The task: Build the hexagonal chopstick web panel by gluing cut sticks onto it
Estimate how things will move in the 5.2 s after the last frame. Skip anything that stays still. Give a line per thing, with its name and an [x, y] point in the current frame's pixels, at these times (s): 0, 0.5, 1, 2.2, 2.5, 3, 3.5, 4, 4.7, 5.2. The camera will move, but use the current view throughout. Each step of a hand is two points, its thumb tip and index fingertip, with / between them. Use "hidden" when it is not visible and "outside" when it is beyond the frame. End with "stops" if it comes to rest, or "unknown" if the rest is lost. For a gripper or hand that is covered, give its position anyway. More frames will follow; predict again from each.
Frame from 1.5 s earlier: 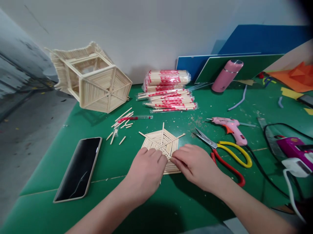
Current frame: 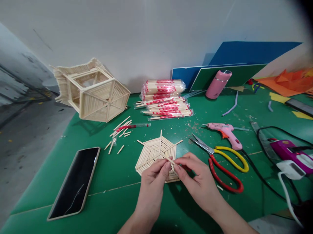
scissors with red and yellow handles: [218, 159] [218, 159] [218, 159] [200, 173] [196, 177] [187, 177] [188, 177] [191, 184] [192, 188] [195, 193]
short cut chopstick piece: [170, 161] [175, 168] [172, 167] [156, 159] [154, 158] [155, 159] [157, 162] [163, 171] [168, 173] [171, 181]
left hand: [172, 165]/[174, 160] [176, 174]/[181, 173] [171, 171]/[175, 175] [156, 161]/[160, 163] [153, 160]/[158, 163] [155, 163]/[159, 164] [157, 165]/[161, 164] [163, 174]/[169, 177] [165, 178]/[173, 183] [170, 183]/[178, 189]
right hand: [176, 168]/[171, 167] [177, 170]/[174, 168] [192, 162]/[187, 158] unknown

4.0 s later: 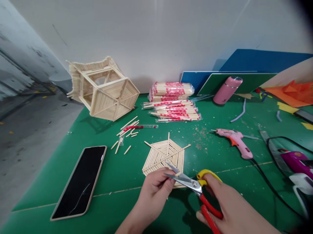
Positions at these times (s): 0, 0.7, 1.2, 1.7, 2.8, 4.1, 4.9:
scissors with red and yellow handles: [202, 191] [205, 196] [208, 202] stops
short cut chopstick piece: [176, 175] [181, 178] [185, 187] [185, 185] [186, 187] [186, 184] [186, 187]
left hand: [177, 179]/[183, 182] [178, 183]/[187, 189] [185, 189]/[192, 196] [187, 189]/[192, 194] [188, 193]/[191, 196] [188, 190]/[189, 190] [186, 194]/[187, 193]
right hand: [200, 212]/[200, 189] [202, 210]/[195, 191] [205, 218]/[199, 198] [204, 215]/[203, 196] [205, 218]/[205, 199] [208, 216]/[206, 203] [207, 217]/[204, 202]

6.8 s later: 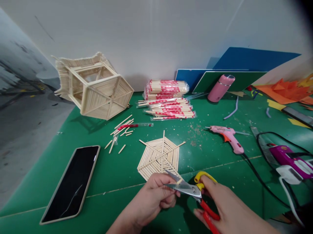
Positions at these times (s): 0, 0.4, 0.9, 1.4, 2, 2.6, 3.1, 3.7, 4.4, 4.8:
scissors with red and yellow handles: [201, 194] [200, 191] [200, 196] [204, 199] [221, 162] [216, 155] stops
short cut chopstick piece: [178, 183] [177, 177] [179, 178] [183, 178] [157, 159] [177, 174] [178, 186] [180, 191] [171, 172] [169, 168]
left hand: [177, 190]/[178, 196] [178, 182]/[179, 187] [175, 186]/[182, 192] [179, 184]/[183, 197] [155, 164]/[156, 166] [173, 179]/[174, 185] [175, 189]/[176, 197] [176, 195]/[179, 200] [168, 178]/[169, 185] [164, 176]/[166, 179]
right hand: [199, 212]/[200, 198] [199, 206]/[198, 194] [196, 216]/[197, 198] [204, 214]/[201, 203] [215, 168]/[220, 159] [181, 177]/[177, 177] [178, 182]/[182, 191] [181, 187]/[186, 197] [177, 176]/[171, 174] [176, 173]/[174, 176]

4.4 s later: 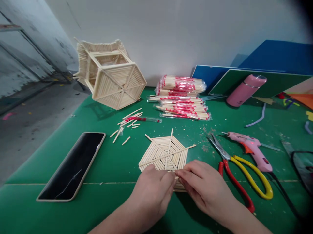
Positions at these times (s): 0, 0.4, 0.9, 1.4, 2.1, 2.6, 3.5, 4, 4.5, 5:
scissors with red and yellow handles: [232, 167] [232, 167] [232, 167] [233, 165] [226, 178] [208, 196] [203, 193] [206, 205] [204, 201] [209, 207]
short cut chopstick piece: [176, 175] [174, 170] [176, 181] [183, 168] [173, 160] [173, 162] [179, 170] [183, 184] [181, 179] [185, 186]
left hand: [172, 181]/[172, 190] [167, 179]/[169, 183] [167, 190]/[169, 194] [184, 172]/[186, 182] [178, 163]/[180, 168] [175, 166]/[178, 171] [177, 174]/[183, 187] [175, 192]/[187, 199] [175, 186]/[188, 192] [186, 193]/[191, 207]
right hand: [183, 181]/[176, 178] [182, 178]/[179, 181] [182, 189]/[181, 195] [244, 172]/[240, 161] [239, 190]/[229, 169] [208, 224]/[206, 183] [203, 219]/[202, 187] [208, 231]/[200, 197] [201, 221]/[199, 195] [209, 228]/[208, 211]

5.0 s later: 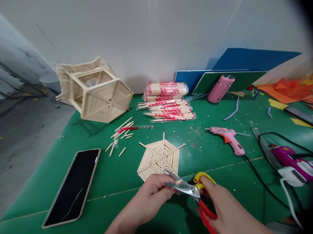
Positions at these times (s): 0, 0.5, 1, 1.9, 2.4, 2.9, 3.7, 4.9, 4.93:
scissors with red and yellow handles: [200, 194] [199, 191] [201, 197] [202, 190] [203, 196] [203, 196] [197, 185] [201, 197] [201, 197]
short cut chopstick piece: [178, 183] [178, 180] [180, 185] [182, 178] [181, 188] [181, 191] [175, 174] [180, 188] [180, 188]
left hand: [179, 188]/[183, 197] [177, 184]/[184, 190] [182, 192]/[183, 197] [184, 184]/[186, 191] [182, 196]/[180, 204] [183, 198]/[182, 206] [173, 178]/[180, 180] [179, 193]/[179, 201] [179, 193]/[179, 201]
right hand: [201, 210]/[198, 197] [196, 209]/[198, 188] [201, 214]/[198, 200] [201, 206]/[202, 194] [202, 219]/[205, 197] [203, 223]/[201, 190] [195, 210]/[193, 177] [205, 213]/[202, 200] [204, 212]/[202, 198]

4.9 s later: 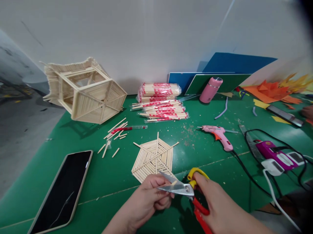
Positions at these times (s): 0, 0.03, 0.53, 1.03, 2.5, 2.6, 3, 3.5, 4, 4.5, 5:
scissors with red and yellow handles: [194, 192] [194, 193] [227, 166] [204, 152] stops
short cut chopstick piece: [173, 184] [173, 184] [63, 176] [166, 174] hidden hidden hidden [175, 204] [178, 212] [173, 210] hidden
left hand: [172, 188]/[172, 197] [172, 188]/[172, 196] [90, 182]/[87, 195] [167, 178]/[168, 187] unknown
right hand: [197, 207]/[194, 194] [197, 206]/[194, 193] [213, 175]/[218, 158] [204, 167]/[202, 156] unknown

